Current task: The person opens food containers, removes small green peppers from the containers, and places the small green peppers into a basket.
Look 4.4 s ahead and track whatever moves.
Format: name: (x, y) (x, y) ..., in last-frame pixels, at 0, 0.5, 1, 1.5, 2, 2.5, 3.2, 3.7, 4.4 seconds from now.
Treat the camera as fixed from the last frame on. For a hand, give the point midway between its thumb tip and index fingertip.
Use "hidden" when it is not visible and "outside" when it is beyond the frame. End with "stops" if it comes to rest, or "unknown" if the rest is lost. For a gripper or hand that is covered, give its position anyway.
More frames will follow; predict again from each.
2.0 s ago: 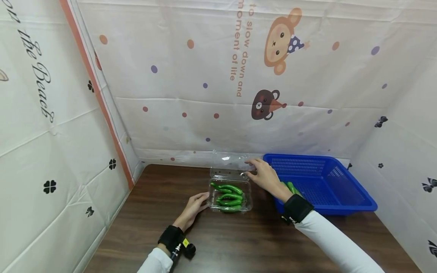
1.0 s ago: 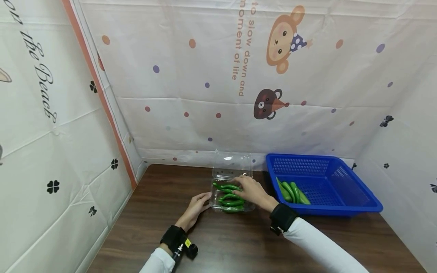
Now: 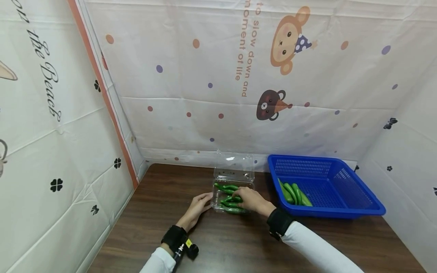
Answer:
pair of small green peppers: (229, 189) (230, 190) (231, 193) (234, 188) (236, 190) (240, 192) (246, 193) (249, 190) (251, 179)
right hand: (236, 205) (237, 206) (237, 200) (238, 193) (241, 193) (247, 194) (250, 195) (253, 193) (253, 182)

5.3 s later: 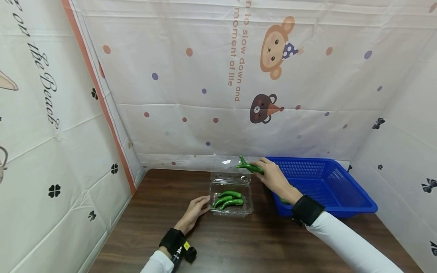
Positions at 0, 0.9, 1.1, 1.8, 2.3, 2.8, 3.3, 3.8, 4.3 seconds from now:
pair of small green peppers: (251, 167) (252, 160) (252, 159) (259, 154) (263, 153) (268, 154) (275, 154) stops
right hand: (254, 170) (255, 163) (256, 162) (263, 157) (266, 155) (271, 157) (279, 157) stops

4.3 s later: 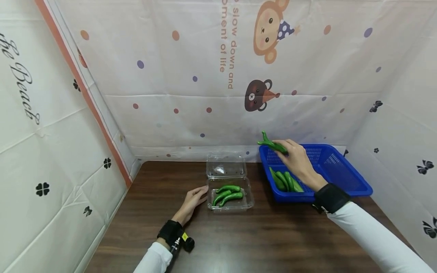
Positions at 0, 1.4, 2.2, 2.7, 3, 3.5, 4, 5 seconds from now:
pair of small green peppers: (273, 145) (287, 145) (292, 149) (290, 153) (288, 156) (285, 167) (282, 171) (281, 177)
right hand: (276, 148) (291, 148) (295, 151) (295, 156) (293, 159) (289, 170) (287, 175) (284, 181)

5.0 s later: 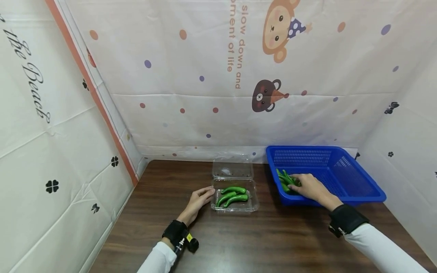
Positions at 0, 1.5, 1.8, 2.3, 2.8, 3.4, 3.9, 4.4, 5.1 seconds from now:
right hand: (291, 184) (276, 150) (271, 150) (264, 153) (258, 160) (249, 165) (243, 175) (238, 188) (238, 194)

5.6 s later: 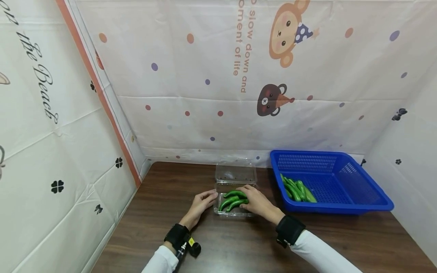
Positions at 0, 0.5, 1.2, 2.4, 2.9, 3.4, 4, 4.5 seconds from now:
pair of small green peppers: (234, 196) (233, 199) (233, 198) (235, 190) (238, 177) (240, 166) (250, 150) (264, 144)
right hand: (240, 200) (239, 203) (240, 204) (238, 193) (241, 181) (244, 168) (254, 152) (269, 147)

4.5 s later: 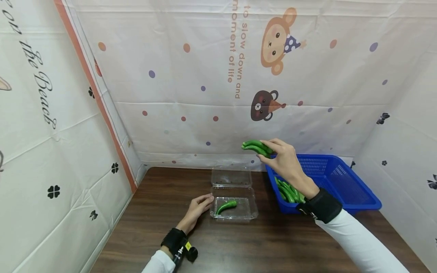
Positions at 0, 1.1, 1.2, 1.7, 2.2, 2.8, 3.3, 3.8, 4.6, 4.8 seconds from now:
pair of small green peppers: (257, 147) (284, 142) (286, 143) (296, 147) (298, 153) (295, 162) (291, 172) (288, 183) stops
right hand: (262, 150) (288, 145) (291, 146) (300, 151) (301, 158) (300, 168) (297, 179) (296, 189) stops

